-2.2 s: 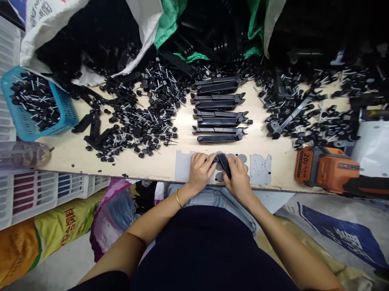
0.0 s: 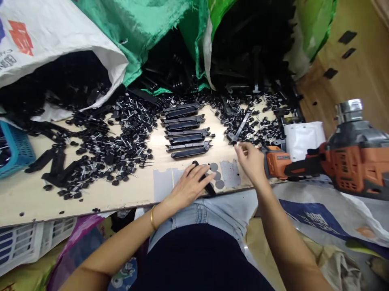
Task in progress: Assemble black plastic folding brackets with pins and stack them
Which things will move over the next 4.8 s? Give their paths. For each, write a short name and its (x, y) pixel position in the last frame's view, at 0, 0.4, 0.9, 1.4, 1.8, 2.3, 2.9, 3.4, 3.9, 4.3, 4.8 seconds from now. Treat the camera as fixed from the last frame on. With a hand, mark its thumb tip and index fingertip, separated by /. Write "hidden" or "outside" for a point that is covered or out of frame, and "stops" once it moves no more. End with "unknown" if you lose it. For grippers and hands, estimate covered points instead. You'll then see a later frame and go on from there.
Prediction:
black plastic folding bracket: (204, 179) (203, 168) (205, 173) (205, 175) (203, 184) (207, 192) (211, 192) (212, 187) (196, 171) (199, 170) (200, 171)
black forked bracket arm: (242, 125) (242, 120) (221, 145) (223, 145) (215, 158) (230, 167) (235, 164) (239, 167) (221, 171) (224, 170) (226, 169)
left hand: (204, 182)/(213, 172) (206, 171)/(205, 167) (208, 178)/(207, 174) (206, 182)/(204, 173) (201, 194)/(199, 184) (205, 201)/(206, 190) (205, 199)/(208, 192) (202, 190)/(207, 189) (190, 168)/(195, 167) stops
right hand: (232, 145)/(233, 146) (235, 130)/(243, 135) (215, 166)/(214, 163) (215, 168)/(217, 168) (205, 171)/(207, 172) (215, 169)/(215, 183) (218, 172)/(222, 184) (221, 168)/(220, 181) (212, 185)/(213, 189) (203, 176)/(200, 164) (204, 178)/(200, 166)

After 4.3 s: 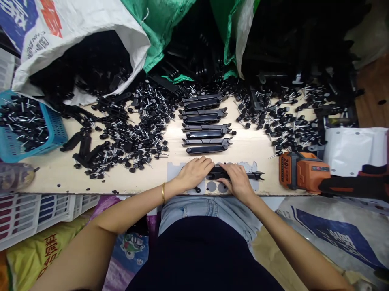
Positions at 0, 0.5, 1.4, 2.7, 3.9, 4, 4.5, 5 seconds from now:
black plastic folding bracket: (214, 171) (216, 172) (201, 168) (201, 169) (195, 166) (197, 167) (223, 183) (220, 182)
black forked bracket arm: (243, 175) (246, 175) (236, 180) (243, 181) (240, 167) (240, 168) (256, 170) (243, 149)
left hand: (207, 169)/(212, 167) (207, 170)/(212, 168) (164, 149)/(168, 147) (182, 166)/(184, 165) (193, 181)/(187, 165) (188, 177)/(188, 170) (219, 189)/(221, 179) (223, 192)/(222, 184)
right hand: (218, 177)/(216, 164) (219, 180)/(216, 166) (247, 159)/(244, 156) (222, 177)/(217, 163) (195, 169)/(182, 160) (197, 175)/(185, 167) (249, 168)/(239, 172) (233, 153)/(229, 169)

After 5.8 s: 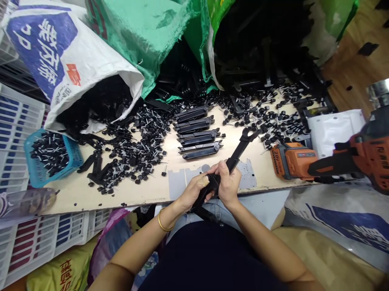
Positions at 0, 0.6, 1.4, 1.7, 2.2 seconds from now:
black plastic folding bracket: (208, 190) (206, 187) (208, 193) (206, 211) (210, 200)
black forked bracket arm: (238, 152) (227, 157) (225, 198) (223, 214) (225, 202)
left hand: (209, 176)/(219, 178) (197, 191)/(213, 172) (201, 199)/(207, 188) (210, 227)/(215, 196) (216, 213)/(216, 198)
right hand: (219, 160)/(215, 173) (208, 168)/(211, 178) (227, 199)/(233, 196) (213, 219)/(224, 222) (220, 212)/(221, 219)

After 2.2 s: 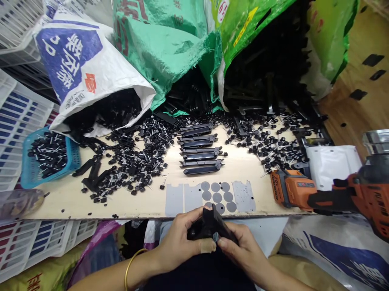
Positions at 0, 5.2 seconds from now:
black plastic folding bracket: (208, 225) (187, 189)
orange cordless drill: (339, 196) (240, 183)
left hand: (214, 242)/(215, 223) (222, 186)/(215, 169)
right hand: (218, 241)/(218, 247) (208, 189)/(204, 179)

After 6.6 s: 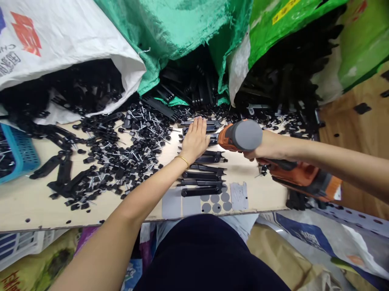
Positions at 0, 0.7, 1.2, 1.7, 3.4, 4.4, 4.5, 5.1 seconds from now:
black plastic folding bracket: (201, 192) (201, 192) (201, 192) (201, 192) (200, 194) (193, 190) (190, 190) (185, 191)
orange cordless drill: (270, 156) (271, 188) (280, 223) (299, 255) (347, 242) stops
bunch of black folding brackets: (204, 155) (204, 155) (204, 155) (204, 155) (204, 155) (202, 161) (199, 163) (197, 167)
left hand: (210, 135)/(206, 119) (207, 154)/(207, 137) (205, 172)/(206, 154) (208, 184)/(209, 165) (202, 192)/(211, 204) (186, 181)/(196, 184) (182, 180)/(192, 184) (186, 180)/(192, 184)
right hand: (248, 159)/(245, 153) (246, 183)/(237, 175) (252, 208)/(244, 197) (260, 226)/(251, 211) (256, 226)/(251, 212) (206, 142)/(205, 122) (205, 143)/(205, 127) (200, 208)/(198, 201)

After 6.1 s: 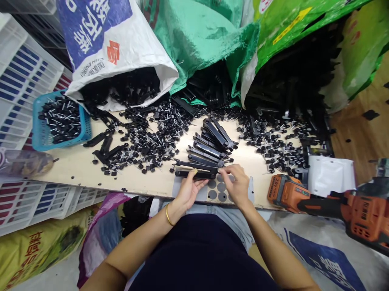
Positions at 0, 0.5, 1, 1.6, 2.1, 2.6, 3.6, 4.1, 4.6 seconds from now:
black plastic folding bracket: (196, 174) (196, 170) (193, 166) (191, 165) (199, 161) hidden hidden hidden hidden
bunch of black folding brackets: (208, 148) (209, 147) (206, 145) (205, 146) (209, 144) (212, 148) (134, 219) (126, 221) (126, 221)
purple woven bag: (105, 228) (105, 228) (105, 228) (105, 228) (105, 228) (105, 228) (111, 234) (108, 236) (93, 248)
left hand: (197, 169)/(200, 170) (197, 165)/(199, 168) (194, 160)/(197, 159) (191, 159)/(194, 158) (200, 156)/(199, 155) (204, 148)/(194, 135) (120, 233)/(114, 217) (151, 212)/(145, 208) (145, 227)/(146, 226)
right hand: (221, 168)/(220, 172) (222, 155)/(222, 156) (221, 157)/(223, 157) (220, 164)/(219, 166) (218, 135)/(219, 133) (225, 144)/(223, 144) (153, 229)/(149, 227) unknown

